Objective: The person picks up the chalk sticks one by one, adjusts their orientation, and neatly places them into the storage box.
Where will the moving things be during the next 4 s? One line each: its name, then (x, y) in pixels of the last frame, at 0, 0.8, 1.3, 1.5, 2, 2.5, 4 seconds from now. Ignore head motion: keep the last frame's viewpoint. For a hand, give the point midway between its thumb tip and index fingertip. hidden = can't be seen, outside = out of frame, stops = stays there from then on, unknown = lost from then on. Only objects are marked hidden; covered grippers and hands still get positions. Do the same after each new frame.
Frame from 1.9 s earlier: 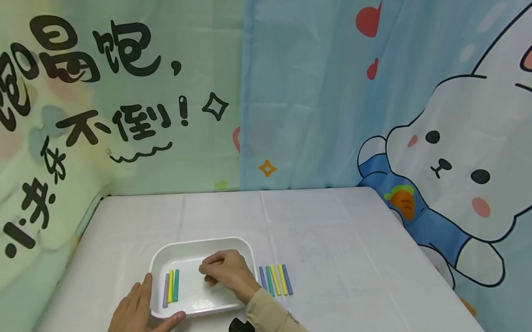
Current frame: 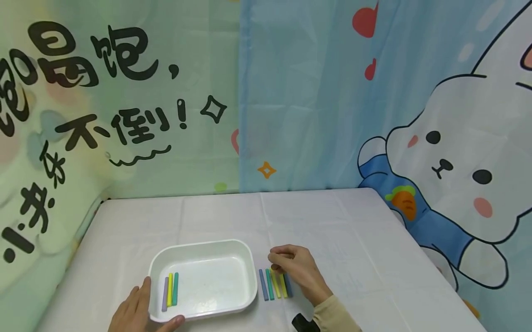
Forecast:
blue chalk stick: (288, 283) (288, 283) (288, 283) (288, 283) (288, 282) (288, 283) (264, 271)
right hand: (286, 247) (304, 258) (305, 264) (305, 264) (302, 266) (302, 266) (280, 255)

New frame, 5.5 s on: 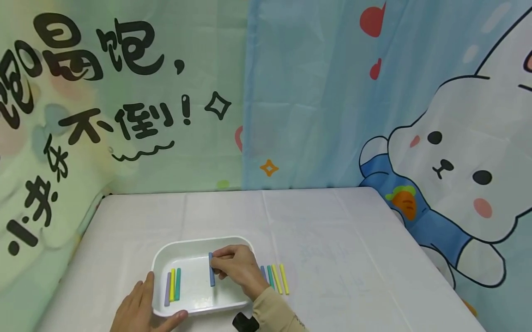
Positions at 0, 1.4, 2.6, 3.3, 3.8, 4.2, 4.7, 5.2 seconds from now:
blue chalk stick: (212, 269) (191, 279) stops
right hand: (233, 253) (213, 264) (213, 265) (227, 260) (245, 251) (263, 249) (284, 247) (298, 255)

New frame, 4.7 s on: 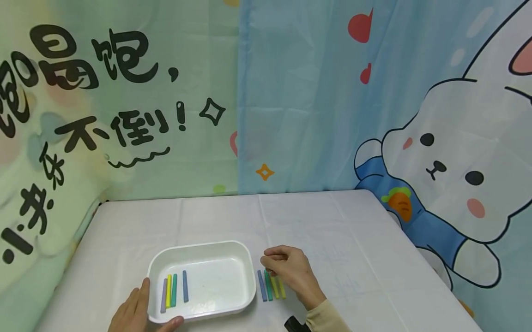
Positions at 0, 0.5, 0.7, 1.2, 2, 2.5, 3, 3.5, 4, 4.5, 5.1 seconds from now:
yellow chalk stick: (282, 287) (282, 287) (282, 287) (281, 283) (282, 281) (277, 277) (267, 274) (246, 269) (227, 269) (216, 269) (204, 271)
right hand: (280, 250) (294, 258) (296, 261) (297, 266) (298, 267) (293, 260) (283, 257) (264, 251) (247, 251) (236, 252) (226, 256)

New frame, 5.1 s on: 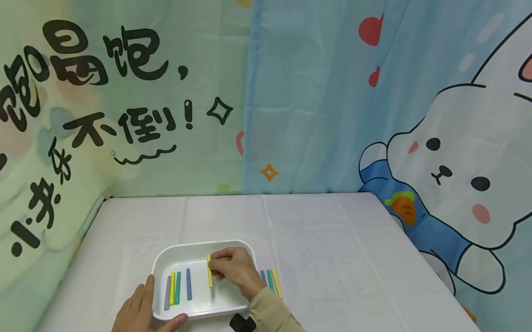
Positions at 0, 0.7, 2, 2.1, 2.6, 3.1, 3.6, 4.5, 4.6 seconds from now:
yellow chalk stick: (209, 270) (200, 274) (194, 283) stops
right hand: (231, 256) (222, 260) (216, 269) (215, 269) (215, 270) (221, 267) (236, 261) (262, 252) (266, 251)

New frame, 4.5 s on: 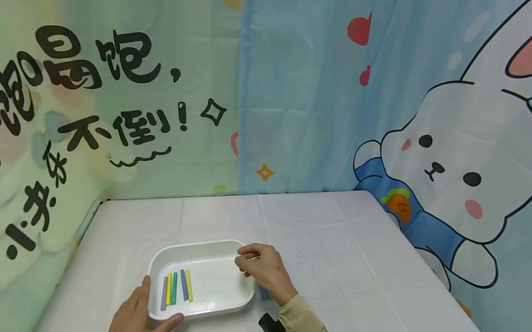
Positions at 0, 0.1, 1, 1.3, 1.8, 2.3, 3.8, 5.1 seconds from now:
yellow chalk stick: (274, 283) (274, 283) (274, 283) (274, 283) (274, 284) (273, 283) (261, 273) (226, 266)
right hand: (257, 250) (261, 250) (286, 257) (289, 261) (288, 265) (288, 265) (276, 256) (246, 250)

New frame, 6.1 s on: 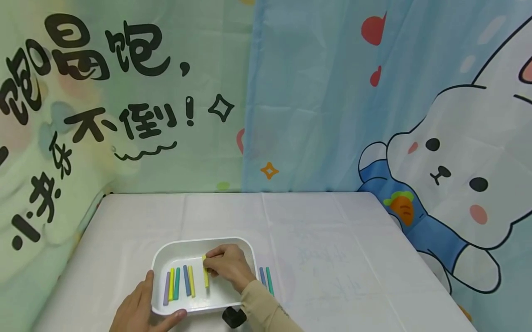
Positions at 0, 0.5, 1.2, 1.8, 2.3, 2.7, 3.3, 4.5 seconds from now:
yellow chalk stick: (206, 271) (203, 275) (199, 277) stops
right hand: (227, 254) (224, 257) (221, 259) (219, 261) (219, 260) (220, 259) (227, 255) (270, 247)

